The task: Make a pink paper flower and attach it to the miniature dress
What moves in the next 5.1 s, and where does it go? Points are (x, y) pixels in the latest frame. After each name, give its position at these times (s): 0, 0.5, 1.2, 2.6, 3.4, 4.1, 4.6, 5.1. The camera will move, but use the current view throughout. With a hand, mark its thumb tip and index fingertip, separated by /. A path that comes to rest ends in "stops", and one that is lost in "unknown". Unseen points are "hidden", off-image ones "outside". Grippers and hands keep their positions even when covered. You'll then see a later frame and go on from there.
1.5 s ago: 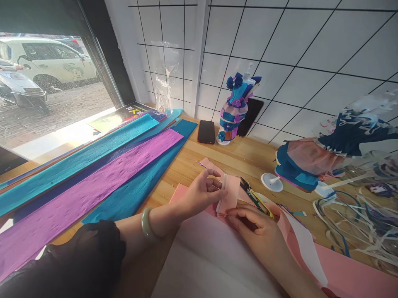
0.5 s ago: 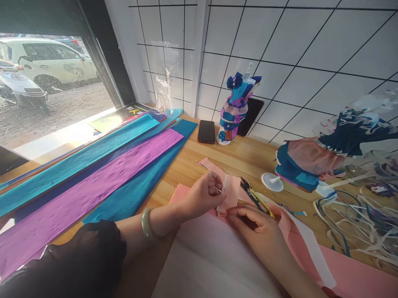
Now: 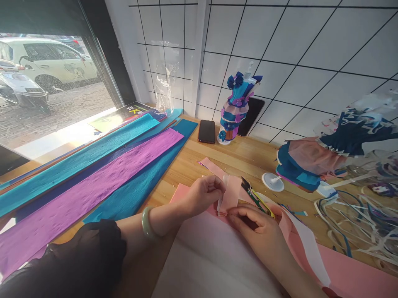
left hand: (222, 195)/(226, 193) (227, 189)/(227, 185) (236, 197)/(227, 203) (232, 199)/(225, 187) (234, 203)/(235, 204) (233, 208)/(237, 201) (233, 208)/(239, 202) (232, 208)/(237, 199)
right hand: (231, 213)/(225, 219) (231, 215)/(226, 218) (231, 215)/(226, 219) (233, 214)/(229, 216) (238, 212)/(234, 215) (237, 209)/(235, 212) stops

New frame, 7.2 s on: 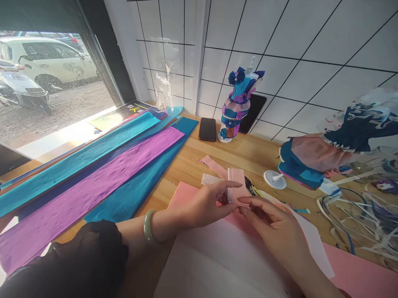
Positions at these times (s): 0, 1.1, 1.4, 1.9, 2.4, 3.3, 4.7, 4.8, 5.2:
pink paper strip with white taped edge: (238, 188) (238, 189) (238, 190) (239, 193) (242, 186) (240, 189) (238, 193) (239, 194) (240, 196)
left hand: (237, 208)/(239, 187) (237, 204)/(241, 204) stops

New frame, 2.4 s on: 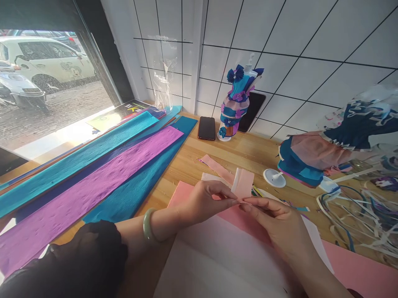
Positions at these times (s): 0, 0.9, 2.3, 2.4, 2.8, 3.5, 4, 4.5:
pink paper strip with white taped edge: (242, 185) (240, 188) (238, 192) (238, 193) (239, 195) (241, 189) stops

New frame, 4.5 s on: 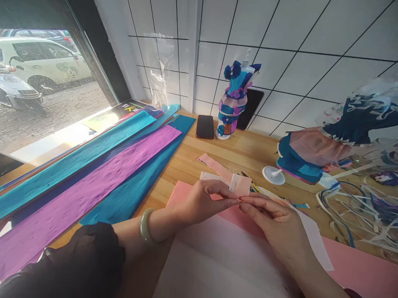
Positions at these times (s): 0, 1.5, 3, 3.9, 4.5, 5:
pink paper strip with white taped edge: (240, 187) (239, 194) (229, 195) (230, 198) (230, 199) (232, 201)
left hand: (240, 202)/(240, 203) (239, 204)/(240, 202) (235, 199)/(232, 178) (234, 203)/(232, 182) (234, 205)/(233, 184) (234, 209)/(234, 186)
right hand: (243, 204)/(240, 201) (242, 204)/(237, 198) (234, 210)/(230, 207) (236, 213)/(232, 213) (238, 208)/(233, 210) (235, 211)/(233, 212)

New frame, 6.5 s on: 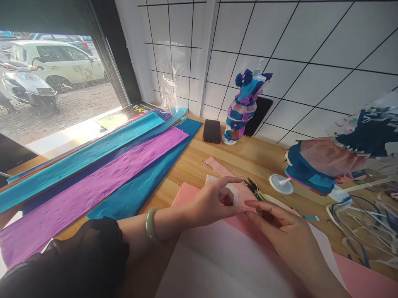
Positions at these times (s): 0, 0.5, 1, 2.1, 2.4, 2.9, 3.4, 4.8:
pink paper strip with white taped edge: (244, 199) (246, 201) (246, 203) stops
left hand: (248, 213)/(244, 182) (245, 210)/(244, 197) (243, 209)/(247, 209) (248, 212)/(243, 209) (248, 209)/(244, 208) (249, 214)/(251, 207) (247, 212)/(248, 207) (249, 211)/(244, 210)

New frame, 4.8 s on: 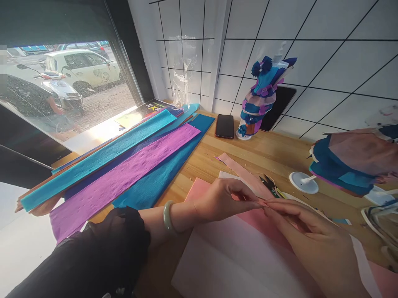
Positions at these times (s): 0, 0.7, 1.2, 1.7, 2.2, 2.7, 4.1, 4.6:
pink paper strip with white taped edge: (262, 202) (260, 203) (263, 199) (264, 200) (262, 199) (266, 204) (266, 204) (259, 212)
left hand: (265, 207)/(261, 207) (263, 214)/(264, 187) (259, 202)/(258, 183) (269, 216)/(264, 207) (267, 211)/(265, 203) (266, 211)/(262, 206) (269, 207)/(264, 206) (255, 185)/(256, 208)
right hand: (270, 211)/(267, 207) (267, 209)/(267, 202) (268, 206)/(268, 195) (271, 205)/(274, 194) (270, 209)/(271, 197) (268, 210)/(265, 197) (268, 207)/(260, 198) (269, 210)/(257, 211)

